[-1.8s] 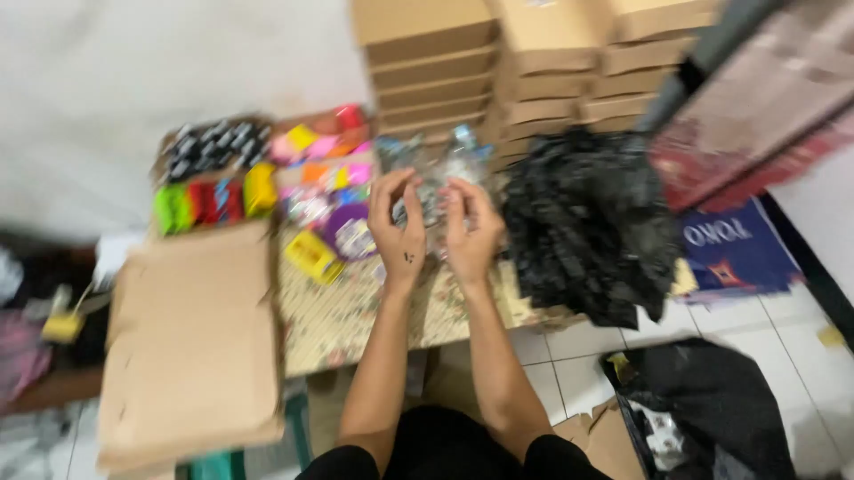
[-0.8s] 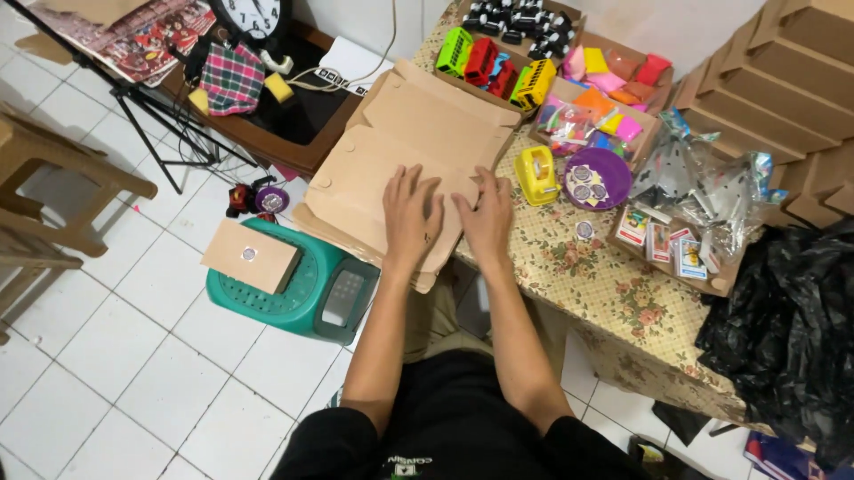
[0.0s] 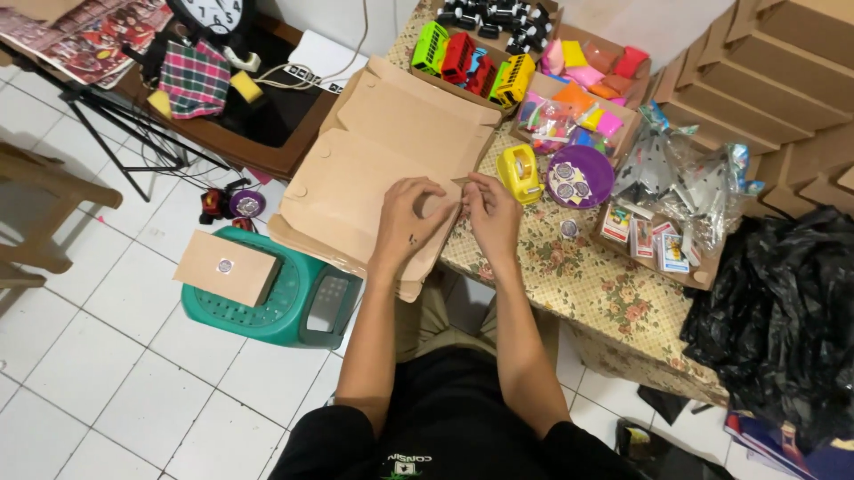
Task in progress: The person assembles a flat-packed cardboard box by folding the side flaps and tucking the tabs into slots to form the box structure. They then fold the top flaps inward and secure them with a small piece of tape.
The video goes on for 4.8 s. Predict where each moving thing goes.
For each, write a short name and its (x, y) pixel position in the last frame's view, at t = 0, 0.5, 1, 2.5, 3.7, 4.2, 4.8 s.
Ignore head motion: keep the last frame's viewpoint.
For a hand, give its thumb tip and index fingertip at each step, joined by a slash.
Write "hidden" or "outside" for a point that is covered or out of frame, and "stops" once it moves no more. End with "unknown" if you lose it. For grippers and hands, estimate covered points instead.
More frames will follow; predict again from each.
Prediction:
flat brown cardboard box blank: (387, 171) (340, 190) (312, 215) (569, 124) (558, 113) (561, 143) (579, 147)
left hand: (451, 207)/(443, 197) (431, 204)/(430, 203) (400, 211)/(397, 210) (460, 187)/(441, 176) (524, 187)/(517, 187) (533, 189)/(536, 189) (529, 188)/(528, 178)
right hand: (472, 187)/(469, 174) (445, 196)/(441, 186) (423, 205)/(420, 194) (603, 174)/(585, 161) (547, 182)/(563, 168) (566, 195)/(570, 191) (587, 203)/(590, 191)

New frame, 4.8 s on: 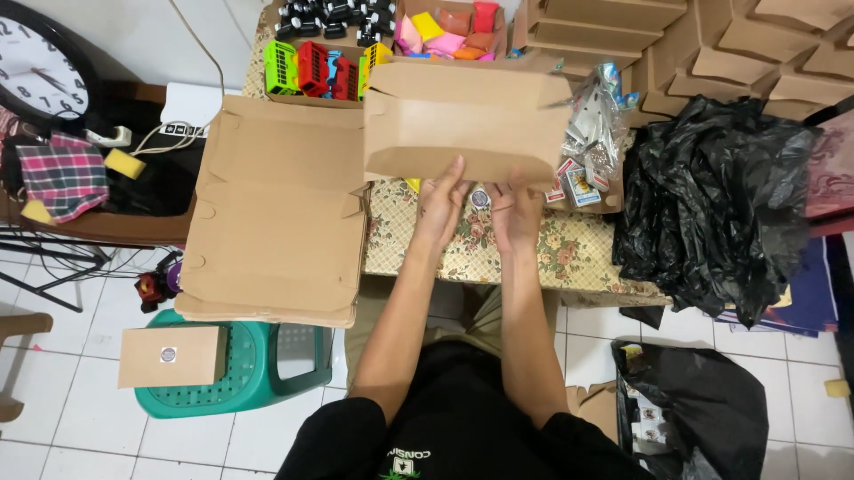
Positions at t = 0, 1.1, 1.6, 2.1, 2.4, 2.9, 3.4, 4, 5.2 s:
flat brown cardboard box blank: (464, 123) (487, 123) (480, 122) (459, 126) (454, 142) (482, 117) (448, 115) (438, 117) (461, 105)
left hand: (459, 159)/(459, 148) (420, 153)/(433, 148) (383, 150)/(397, 147) (422, 148)/(406, 141) (399, 165)/(372, 151) (382, 165)/(413, 145) (400, 152)/(394, 127) (449, 162)/(408, 124) (479, 154)/(468, 153)
right hand: (521, 170)/(523, 156) (538, 160)/(539, 148) (552, 161)/(545, 152) (570, 170)/(544, 163) (545, 161)/(531, 152) (525, 164)/(534, 150) (552, 156)/(558, 140) (495, 177)/(506, 160) (503, 159)/(509, 162)

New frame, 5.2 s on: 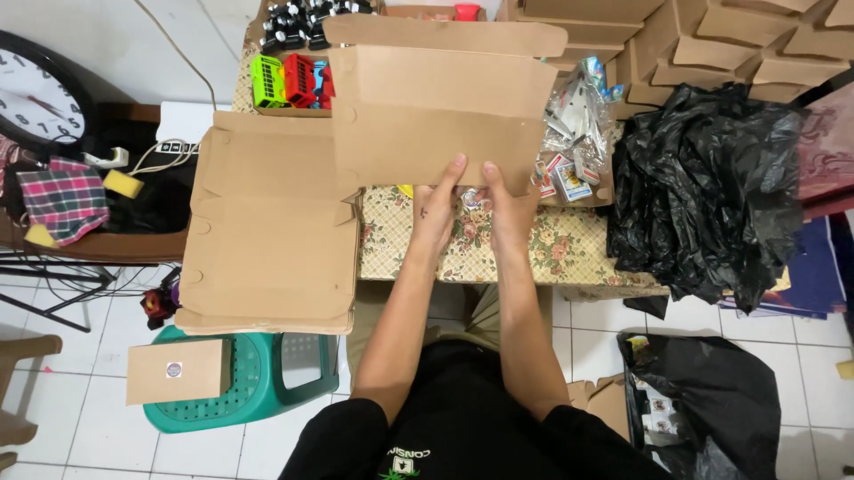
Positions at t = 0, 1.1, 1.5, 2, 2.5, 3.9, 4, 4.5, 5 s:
flat brown cardboard box blank: (440, 109) (506, 103) (515, 97) (505, 119) (452, 103) (446, 115) (446, 117) (464, 117) (479, 116)
left hand: (461, 156)/(451, 156) (448, 163)/(453, 160) (467, 165)/(461, 158) (399, 160)/(435, 148) (448, 166)/(431, 148) (441, 163)/(448, 166) (442, 162)/(447, 162) (432, 167)/(421, 148) (460, 167)/(465, 153)
right hand: (485, 160)/(492, 163) (524, 157)/(532, 149) (537, 161)/(559, 140) (542, 166)/(547, 148) (526, 168)/(545, 133) (495, 162)/(506, 160) (494, 162)/(506, 159) (510, 163)/(518, 161) (526, 160)/(540, 153)

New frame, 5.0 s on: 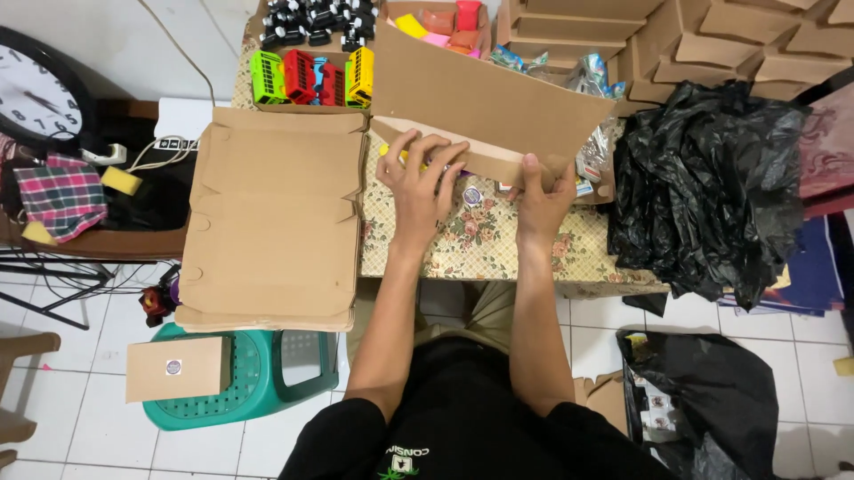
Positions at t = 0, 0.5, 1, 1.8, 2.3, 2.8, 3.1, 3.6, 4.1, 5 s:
flat brown cardboard box blank: (483, 109) (479, 111) (488, 107) (523, 91) (523, 91) (519, 89) (490, 103) (464, 108) (453, 150) (471, 132)
left hand: (464, 161)/(469, 147) (465, 160)/(469, 158) (464, 158)/(468, 155) (430, 149)/(446, 155) (466, 162)/(461, 162) (481, 156)/(453, 133) (431, 139)/(435, 150) (411, 140)/(413, 136) (424, 146)/(430, 158) (440, 182)/(450, 160)
right hand: (530, 154)/(545, 147) (528, 153)/(539, 147) (532, 151)/(545, 145) (557, 151)/(573, 147) (560, 147)/(574, 143) (557, 147)/(570, 144) (537, 150)/(549, 147) (503, 163)/(523, 146) (488, 183)/(498, 161) (490, 171)/(518, 116)

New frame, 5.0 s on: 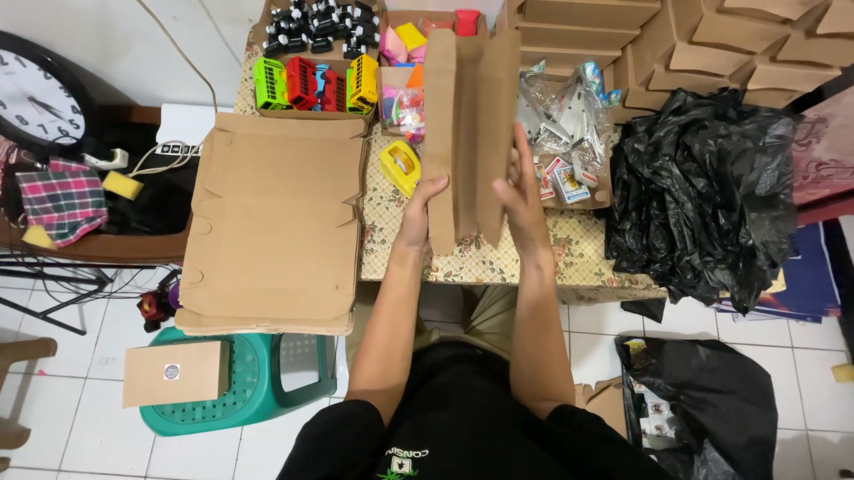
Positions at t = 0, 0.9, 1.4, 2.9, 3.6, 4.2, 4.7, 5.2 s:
flat brown cardboard box blank: (470, 140) (482, 140) (483, 149) (471, 133) (448, 186) (481, 180) (506, 172) (514, 192)
left hand: (439, 188)/(449, 167) (502, 181)/(463, 129) (472, 177)/(454, 169) (407, 160)/(403, 153) (399, 154)/(378, 140) (482, 169)/(439, 118) (431, 155)/(398, 124) (428, 153)/(429, 121)
right hand: (488, 177)/(515, 124) (509, 172)/(500, 152) (495, 182)/(505, 168) (530, 167)/(543, 156) (514, 170)/(517, 147) (530, 172)/(532, 148) (608, 167)/(600, 164) (504, 158)/(507, 138)

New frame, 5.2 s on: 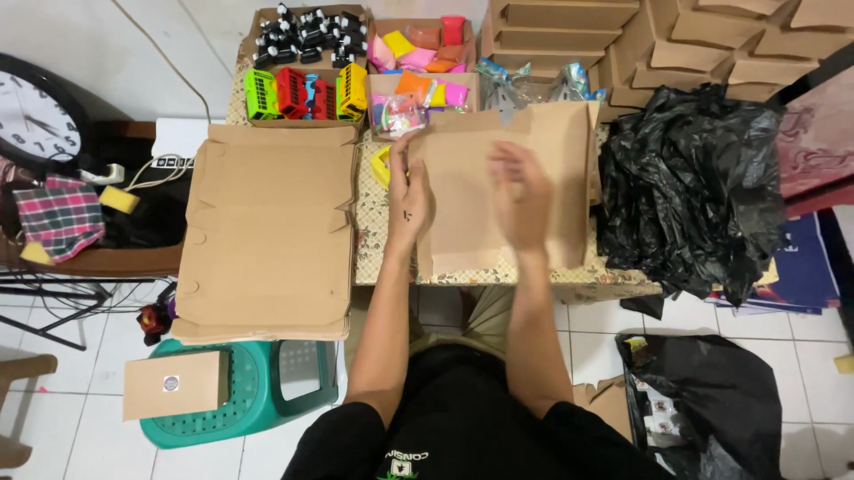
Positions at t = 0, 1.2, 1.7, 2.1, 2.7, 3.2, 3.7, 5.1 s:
flat brown cardboard box blank: (504, 193) (488, 212) (491, 206) (487, 209) (470, 217) (465, 218) (451, 215) (459, 207)
left hand: (418, 158)/(418, 127) (419, 155)/(429, 138) (433, 157)/(430, 138) (430, 154)/(423, 131) (439, 155)/(447, 154) (456, 160)/(461, 161) (471, 160)/(461, 159) (464, 161)/(466, 155)
right hand: (493, 160)/(495, 141) (459, 168)/(467, 131) (462, 159)/(456, 153) (471, 154)/(466, 148) (474, 159)/(465, 147) (478, 162)/(494, 128) (476, 169)/(476, 159) (537, 162)/(577, 132)

